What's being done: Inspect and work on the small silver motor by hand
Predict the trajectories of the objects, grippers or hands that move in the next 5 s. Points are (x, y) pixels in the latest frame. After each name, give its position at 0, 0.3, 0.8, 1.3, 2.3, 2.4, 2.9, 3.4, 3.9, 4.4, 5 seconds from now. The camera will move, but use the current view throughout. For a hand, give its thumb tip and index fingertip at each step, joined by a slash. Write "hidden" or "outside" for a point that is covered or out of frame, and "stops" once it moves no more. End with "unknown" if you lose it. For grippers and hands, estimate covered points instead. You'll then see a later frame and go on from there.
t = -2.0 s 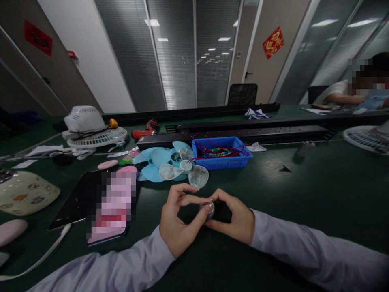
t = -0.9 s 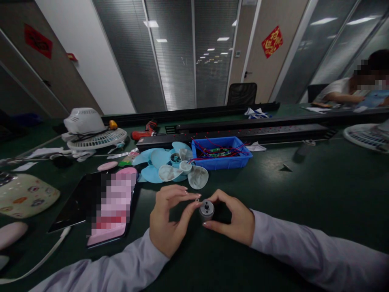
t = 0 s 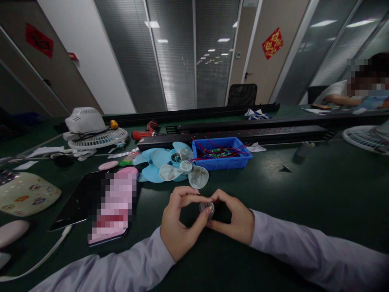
tiny metal screw: hidden hidden (188, 211) (195, 199) hidden hidden hidden hidden (183, 215) (191, 209) hidden
left hand: (204, 208)/(201, 197) (208, 205)/(193, 192) (186, 212)/(184, 205) (190, 202)/(181, 197) (206, 210)/(199, 200) (204, 209)/(199, 199) (205, 207)/(204, 199) (211, 208)/(199, 194) (182, 218)/(175, 206) (190, 212)/(184, 198) (206, 203)/(194, 191)
right hand: (205, 224)/(208, 209) (206, 225)/(209, 210) (206, 225)/(207, 208) (205, 227)/(206, 207) (206, 225)/(201, 209) (206, 225)/(201, 210) (205, 223)/(201, 209) (205, 224)/(202, 209) (205, 224)/(200, 204) (204, 223)/(200, 206) (205, 224)/(201, 207)

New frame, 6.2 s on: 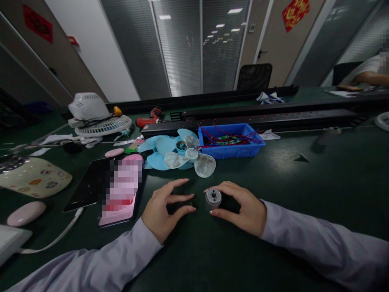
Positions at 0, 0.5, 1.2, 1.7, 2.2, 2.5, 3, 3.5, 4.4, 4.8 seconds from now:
tiny metal screw: (191, 203) (201, 187) hidden hidden (194, 196) (206, 190) hidden hidden hidden hidden
left hand: (192, 208)/(185, 182) (198, 189)/(196, 181) (213, 197)/(203, 177) (209, 192)/(201, 183) (191, 199)/(192, 193) (199, 195)/(192, 194) (212, 198)/(211, 184) (214, 195)/(206, 185) (198, 200)/(198, 189) (213, 191)/(208, 181)

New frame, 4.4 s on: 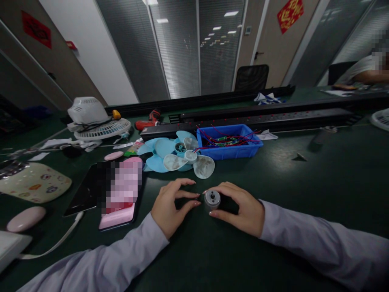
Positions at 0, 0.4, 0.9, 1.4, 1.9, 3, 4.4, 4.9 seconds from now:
tiny metal screw: hidden hidden hidden hidden (189, 201) hidden hidden (195, 195)
left hand: (198, 201)/(197, 190) (212, 192)/(206, 182) (212, 194)/(210, 186) (218, 198)/(207, 181) (189, 206)/(186, 193) (211, 197)/(204, 183) (191, 211)/(183, 198) (194, 197)/(184, 187)

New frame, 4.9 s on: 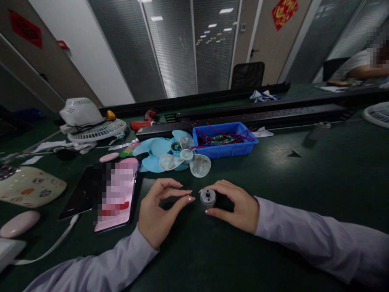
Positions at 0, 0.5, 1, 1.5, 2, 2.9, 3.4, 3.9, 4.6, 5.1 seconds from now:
left hand: (189, 197)/(179, 187) (207, 190)/(202, 186) (209, 194)/(195, 180) (211, 196)/(195, 177) (209, 196)/(199, 177) (187, 207)/(179, 189) (203, 196)/(202, 186) (206, 200)/(199, 185) (203, 199)/(203, 182) (206, 197)/(204, 185)
right hand: (206, 213)/(202, 195) (206, 213)/(205, 199) (207, 212)/(202, 197) (207, 212)/(202, 197) (207, 211)/(206, 202) (206, 213)/(202, 195) (207, 211)/(206, 201) (207, 211)/(206, 200) (207, 213)/(208, 203) (207, 211)/(205, 200)

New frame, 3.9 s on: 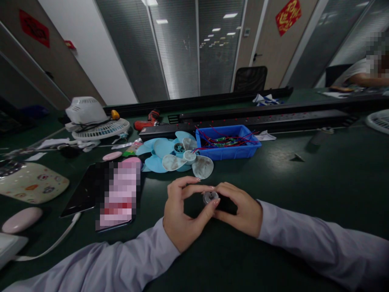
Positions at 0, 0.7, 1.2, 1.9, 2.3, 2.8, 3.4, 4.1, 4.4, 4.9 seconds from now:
tiny metal screw: hidden hidden hidden (189, 205) (183, 210) (191, 190) hidden hidden hidden (192, 211)
left hand: (210, 202)/(203, 186) (206, 201)/(207, 184) (209, 198)/(208, 187) (187, 204)/(175, 196) (182, 216)/(183, 199) (186, 194)/(192, 189) (209, 198)/(213, 193) (210, 197)/(218, 191) (208, 194)/(214, 188) (189, 217)/(195, 210)

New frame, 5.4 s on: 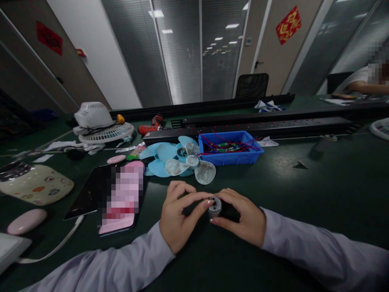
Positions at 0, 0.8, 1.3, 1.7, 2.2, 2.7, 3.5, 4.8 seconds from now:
tiny metal screw: (211, 199) hidden hidden hidden (209, 194) (194, 194) hidden (208, 196)
left hand: (206, 199)/(212, 194) (210, 199)/(215, 194) (212, 201)/(215, 198) (213, 203)/(217, 200) (204, 196)/(209, 191) (190, 199)/(195, 191) (211, 203)/(217, 197) (201, 195)/(209, 191)

